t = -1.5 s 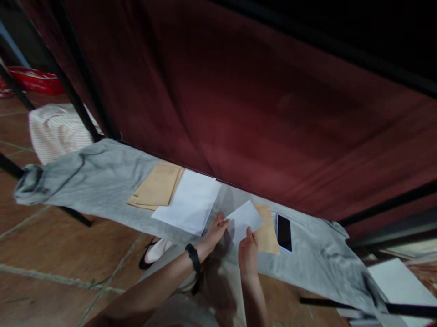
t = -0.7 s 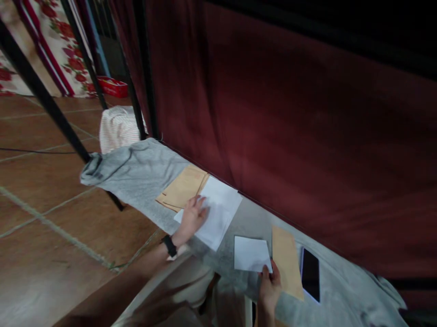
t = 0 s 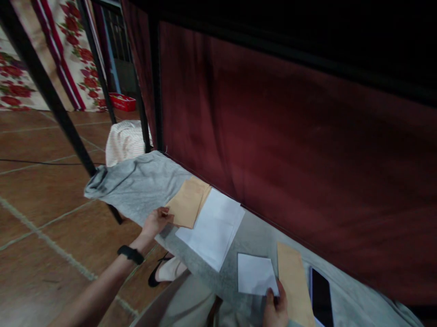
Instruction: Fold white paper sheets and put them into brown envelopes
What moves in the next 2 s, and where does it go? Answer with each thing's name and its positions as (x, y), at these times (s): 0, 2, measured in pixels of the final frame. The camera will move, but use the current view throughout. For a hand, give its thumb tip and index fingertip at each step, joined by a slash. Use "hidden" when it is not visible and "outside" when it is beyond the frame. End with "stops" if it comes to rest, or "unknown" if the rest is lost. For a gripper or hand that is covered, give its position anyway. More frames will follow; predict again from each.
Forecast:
brown envelope: (186, 203) (216, 285)
left hand: (174, 215)/(170, 213) (214, 301)/(236, 278)
right hand: (270, 287)/(275, 282) (249, 304)/(244, 302)

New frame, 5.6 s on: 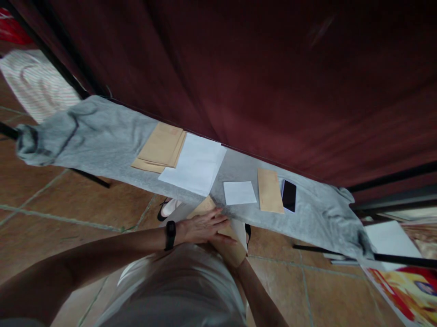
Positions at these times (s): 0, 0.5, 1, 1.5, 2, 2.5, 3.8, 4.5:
folded white paper sheet: (240, 193) (240, 193) (240, 193) (236, 190) (236, 190) (255, 186) (234, 199) (234, 198)
brown envelope: (217, 232) (217, 228) (212, 209) (199, 194) (197, 192) (198, 192) (204, 198) (207, 198)
left hand: (215, 235)/(237, 243) (209, 239)/(231, 233) (206, 215)/(227, 205) (197, 201)/(204, 181) (197, 200)/(203, 179) (198, 200)/(204, 179) (204, 208)/(213, 187) (206, 209)/(219, 188)

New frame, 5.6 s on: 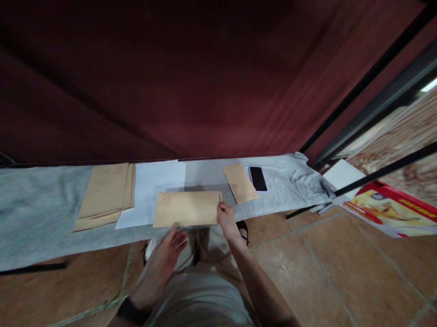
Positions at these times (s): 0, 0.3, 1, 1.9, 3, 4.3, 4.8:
brown envelope: (186, 209) (187, 209) (186, 206) (190, 200) (203, 188) stops
left hand: (176, 227)/(178, 228) (190, 218)/(190, 210) unknown
right hand: (214, 206)/(213, 213) (213, 209)/(211, 216) (215, 207)/(211, 209) (219, 208)/(224, 199) (204, 205)/(207, 209) (207, 207)/(203, 216) (216, 207)/(216, 213)

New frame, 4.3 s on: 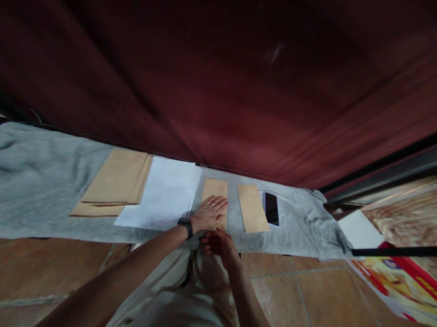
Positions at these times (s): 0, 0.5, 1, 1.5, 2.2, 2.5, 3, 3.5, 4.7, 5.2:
left hand: (224, 217)/(229, 205) (222, 238)/(229, 224) (222, 248)/(224, 232) (220, 248)/(227, 228) (219, 248)/(227, 229) (221, 251)/(225, 232) (218, 249)/(220, 241) (214, 249)/(222, 234) (205, 237)/(209, 230) (204, 229)/(208, 227)
right hand: (217, 228)/(208, 237) (227, 233)/(224, 238) (215, 218)/(211, 209) (217, 199)/(217, 188) (208, 199)/(208, 187) (202, 209)/(198, 198) (206, 227)/(198, 221) (222, 197)/(220, 189) (219, 240)/(217, 227) (224, 228)/(220, 227)

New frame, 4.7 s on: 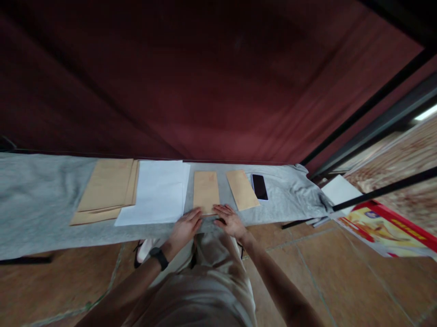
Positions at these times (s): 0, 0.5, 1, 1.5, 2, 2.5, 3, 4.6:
left hand: (201, 221)/(204, 215) (199, 215)/(203, 213) (200, 225)/(208, 215) (202, 229)/(208, 214) (201, 230)/(200, 214) (206, 219)/(209, 208) (207, 203)/(207, 192) (202, 212)/(197, 201)
right hand: (215, 221)/(211, 211) (217, 211)/(214, 211) (215, 214)/(212, 208) (204, 227)/(205, 213) (218, 223)/(216, 212) (205, 227)/(204, 215) (205, 226)/(206, 213) (216, 216)/(209, 219)

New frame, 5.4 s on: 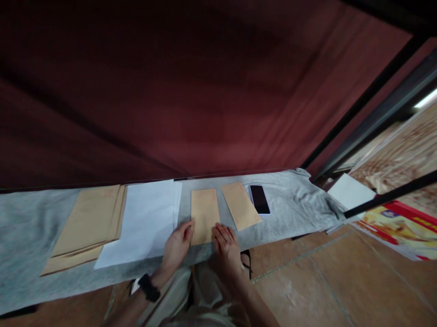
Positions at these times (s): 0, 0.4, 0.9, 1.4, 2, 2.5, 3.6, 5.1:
left hand: (195, 226)/(196, 222) (212, 198)/(214, 189) (215, 207)/(220, 198) (216, 222)/(221, 211) (216, 247)/(223, 232) (215, 264)/(216, 241) (210, 264)/(210, 242) (209, 264)/(210, 242)
right hand: (217, 239)/(212, 229) (218, 239)/(218, 223) (219, 238)/(215, 228) (221, 238)/(216, 233) (224, 240)/(221, 229) (217, 241)/(214, 229) (196, 208)/(200, 197) (205, 220)/(213, 207)

